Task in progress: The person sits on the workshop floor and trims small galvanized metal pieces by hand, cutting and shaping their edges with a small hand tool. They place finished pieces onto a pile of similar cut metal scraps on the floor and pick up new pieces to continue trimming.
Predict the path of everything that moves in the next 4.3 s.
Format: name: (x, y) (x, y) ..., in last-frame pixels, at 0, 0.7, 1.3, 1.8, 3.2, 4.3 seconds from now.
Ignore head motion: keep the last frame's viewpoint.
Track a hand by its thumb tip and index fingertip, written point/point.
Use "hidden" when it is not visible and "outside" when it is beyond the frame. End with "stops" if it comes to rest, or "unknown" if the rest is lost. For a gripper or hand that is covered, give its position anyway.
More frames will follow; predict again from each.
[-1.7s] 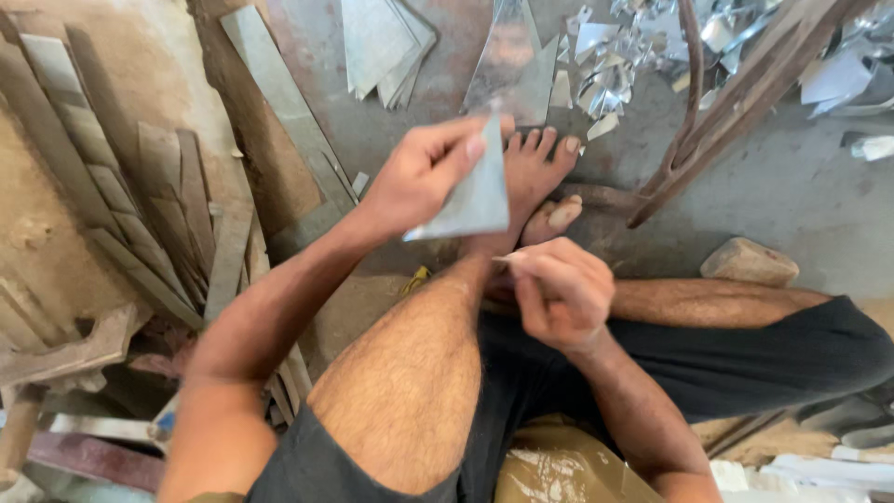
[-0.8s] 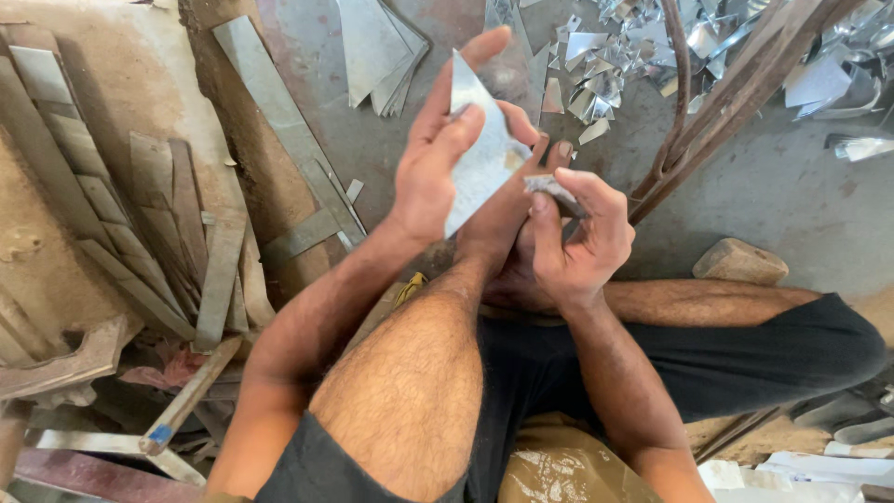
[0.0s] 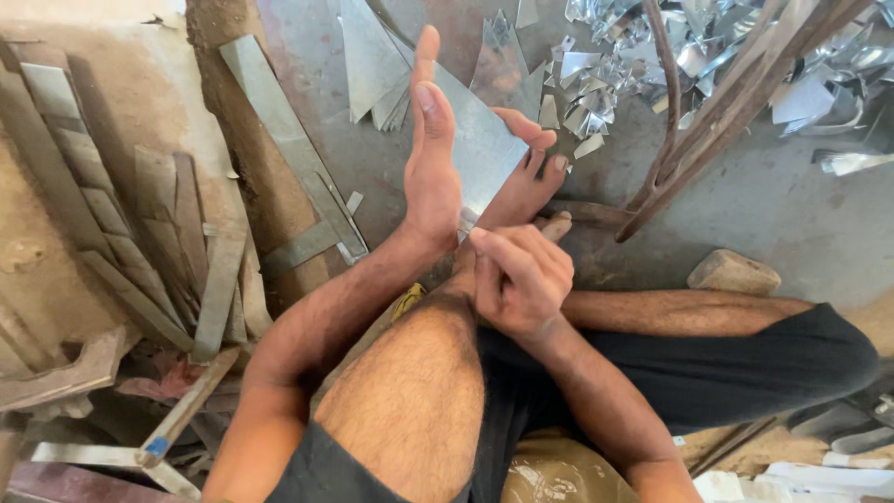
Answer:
small grey hand tool: (471, 231) (494, 250) (515, 268) (561, 225) (565, 238) hidden
triangular metal piece: (481, 147) (467, 266) (483, 164) (498, 99) stops
triangular metal piece: (370, 60) (370, 60) (370, 60) (380, 61) (471, 225) (463, 226)
left hand: (423, 101)/(435, 43) (480, 237)/(503, 205) (465, 125)/(459, 89) (400, 70)/(377, 35) (498, 210)/(509, 172) (469, 173)/(486, 150)
right hand: (504, 227)/(503, 220) (509, 251)/(506, 242) (530, 275)/(538, 270) (553, 229)/(571, 209) (558, 240)/(583, 222) (512, 277)/(504, 272)

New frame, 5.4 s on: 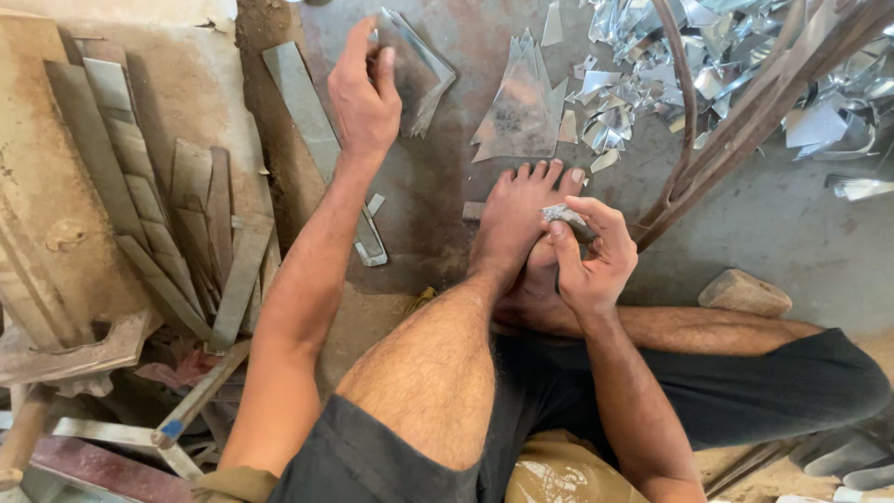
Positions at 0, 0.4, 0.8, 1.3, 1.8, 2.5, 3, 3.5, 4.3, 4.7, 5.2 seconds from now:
small grey hand tool: (564, 217) (565, 216) (555, 205) (491, 223) hidden hidden hidden (602, 245) hidden hidden (589, 237)
triangular metal piece: (407, 70) (407, 62) (433, 77) (509, 150) (507, 156) (481, 262) (478, 256) (525, 98) stops
triangular metal piece: hidden hidden hidden (406, 65) (406, 65) (406, 65) (406, 65) (406, 65) (508, 160) (509, 171) (503, 207)
left hand: (405, 32)/outside (427, 76)/(370, 9) (441, 92)/(436, 43) (474, 118)/(480, 49) (458, 110)/(457, 44) (481, 240)/(501, 209) (486, 215)/(510, 191) (404, 64)/outside (471, 115)/(497, 69) (465, 101)/(479, 58) (509, 210)/(528, 161)
right hand: (558, 222)/(573, 197) (557, 222)/(572, 197) (549, 215)/(565, 189) (524, 214)/(531, 197) (524, 208)/(524, 200) (517, 247)/(520, 238) (516, 294)/(509, 291) (593, 251)/(619, 234) (524, 225)/(531, 215) (536, 209)/(538, 203) (581, 245)/(613, 223)

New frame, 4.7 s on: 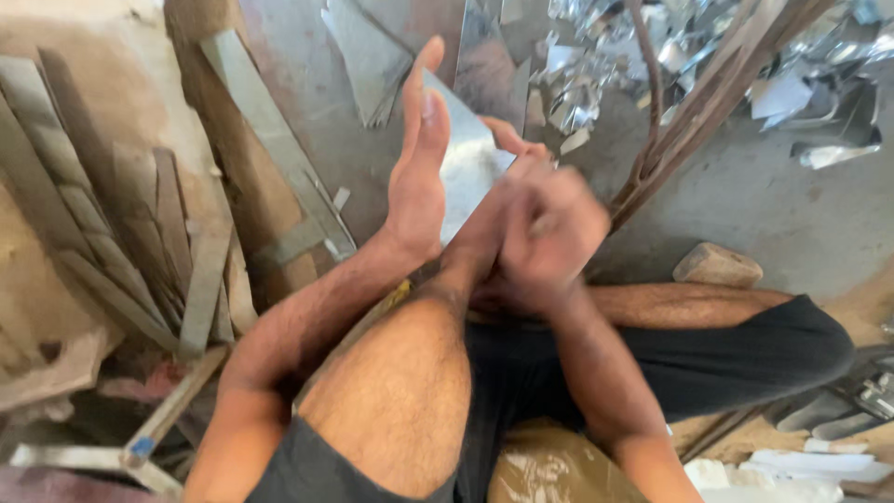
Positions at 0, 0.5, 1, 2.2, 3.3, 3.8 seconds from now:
small grey hand tool: hidden (562, 221) hidden (553, 214) (532, 166) (489, 222)
triangular metal piece: (468, 161) (463, 200) (456, 258) (475, 79) stops
triangular metal piece: hidden (370, 65) (370, 65) (366, 49) (473, 159) (469, 146)
left hand: (420, 86)/(435, 38) (477, 199)/(493, 147) (467, 228)/(489, 197) (392, 53)/outside (423, 95)/(438, 32) (439, 96)/(458, 58)
right hand: (504, 196)/(505, 190) (554, 229)/(584, 205) (497, 240)/(495, 235) (549, 223)/(566, 200) (510, 195)/(515, 188) (498, 227)/(511, 209)

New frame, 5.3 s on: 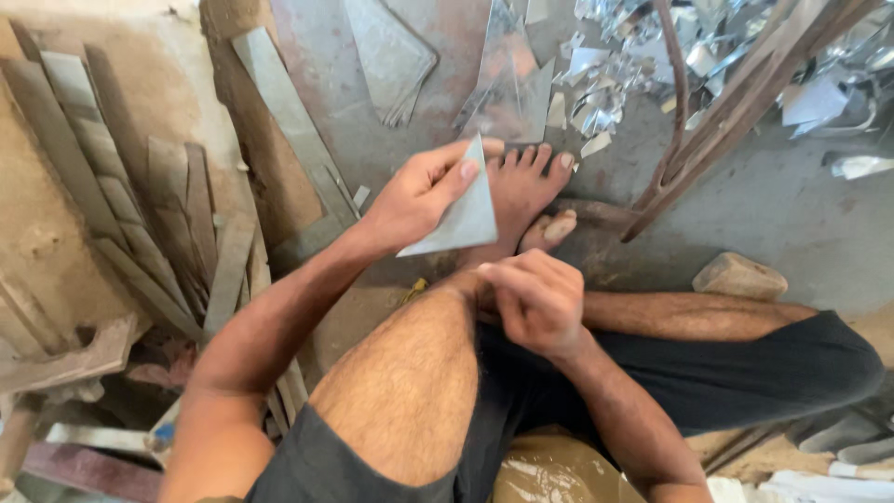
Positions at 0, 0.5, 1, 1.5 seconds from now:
triangular metal piece: (461, 212) (507, 91) stops
triangular metal piece: (390, 56) (390, 56) (373, 47) (370, 44)
left hand: (476, 162)/(495, 137) (391, 36)/outside (382, 52)/outside (393, 60)/outside
right hand: (502, 278)/(493, 269) (538, 239)/(545, 223) (545, 233)/(555, 215) (548, 230)/(562, 207)

